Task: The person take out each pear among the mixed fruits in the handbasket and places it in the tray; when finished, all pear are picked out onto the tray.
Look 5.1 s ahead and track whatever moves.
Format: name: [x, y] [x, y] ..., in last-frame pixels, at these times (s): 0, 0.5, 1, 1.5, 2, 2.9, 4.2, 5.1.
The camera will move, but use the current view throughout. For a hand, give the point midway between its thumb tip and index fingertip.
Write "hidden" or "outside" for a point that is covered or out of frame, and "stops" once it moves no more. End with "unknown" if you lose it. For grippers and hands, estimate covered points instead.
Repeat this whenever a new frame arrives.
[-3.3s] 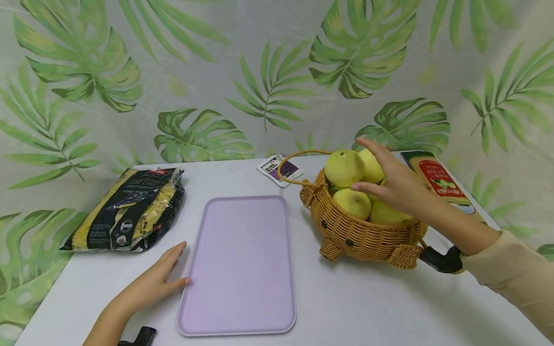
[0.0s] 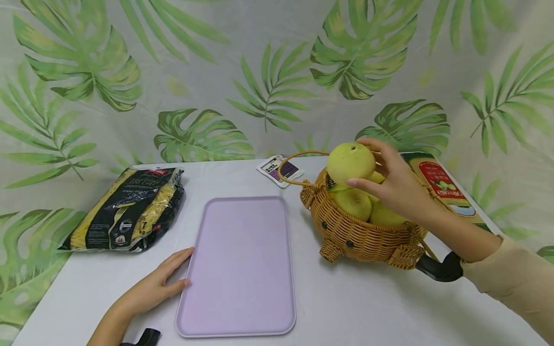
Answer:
round yellow-green pear: [351, 164] [300, 192] [243, 199] [235, 203] stops
right hand: [356, 162] [307, 190] [248, 195] [239, 198] [240, 195] [379, 179] [389, 150] [381, 154]

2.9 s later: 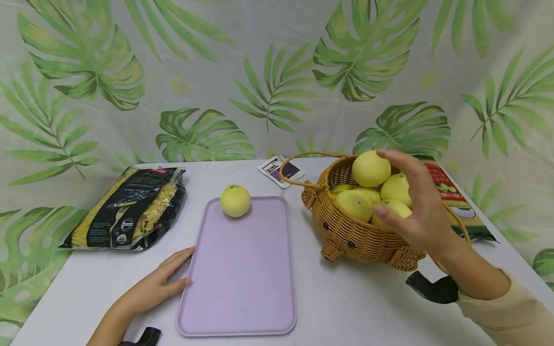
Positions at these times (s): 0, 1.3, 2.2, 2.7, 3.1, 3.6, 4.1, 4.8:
right hand: [382, 179] [390, 151] [382, 155] [379, 158] stops

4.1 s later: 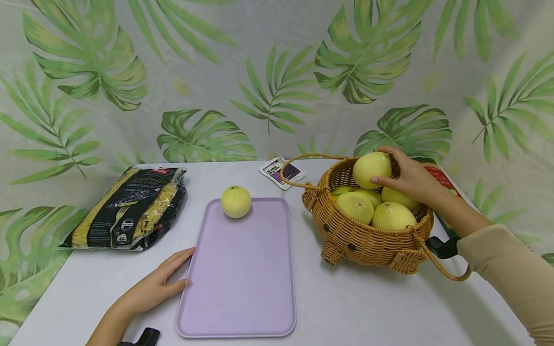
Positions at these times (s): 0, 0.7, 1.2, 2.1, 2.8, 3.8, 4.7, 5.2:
yellow-green pear with stem: [372, 170] [374, 168] [384, 162] [312, 209] [264, 202] stops
right hand: [377, 164] [379, 163] [389, 158] [313, 204] [266, 194] [268, 197] [258, 192] [326, 208]

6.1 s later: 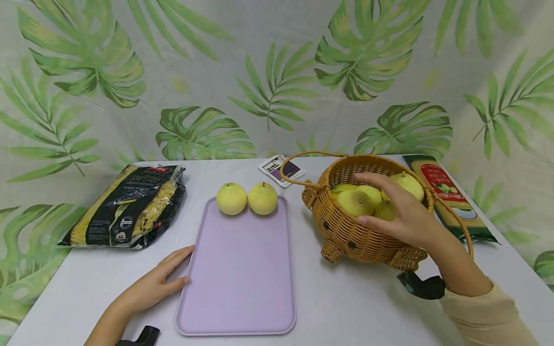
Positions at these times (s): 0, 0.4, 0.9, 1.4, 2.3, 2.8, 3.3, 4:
pale yellow-green pear: [354, 206] [354, 206] [354, 206] [354, 206] [354, 205] [355, 201] [361, 196] [352, 206]
right hand: [360, 198] [359, 199] [360, 200] [358, 201] [351, 200] [353, 195] [361, 186] [353, 195]

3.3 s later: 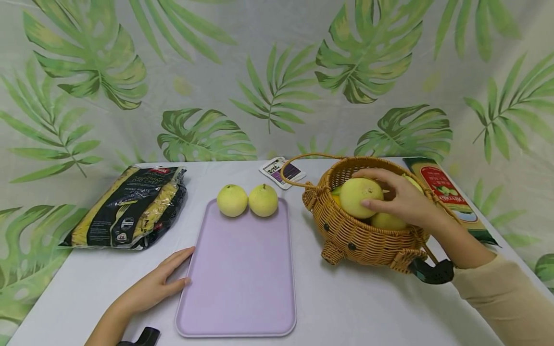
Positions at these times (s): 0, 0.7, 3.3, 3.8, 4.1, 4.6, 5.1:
pale yellow-green pear: [361, 198] [352, 208] [232, 227] stops
right hand: [361, 188] [353, 197] [269, 216] [367, 205] [386, 204] [393, 206] [395, 208]

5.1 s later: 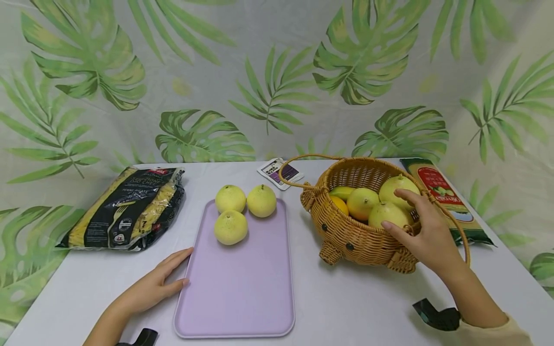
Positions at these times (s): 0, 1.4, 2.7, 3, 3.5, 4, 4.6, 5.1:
plump yellow-green pear: [390, 217] [389, 217] [385, 213] [384, 205] [352, 204] [278, 226] [268, 231] [266, 233]
right hand: [392, 208] [384, 209] [381, 203] [385, 193] [360, 196] [278, 217] [267, 222] [268, 228]

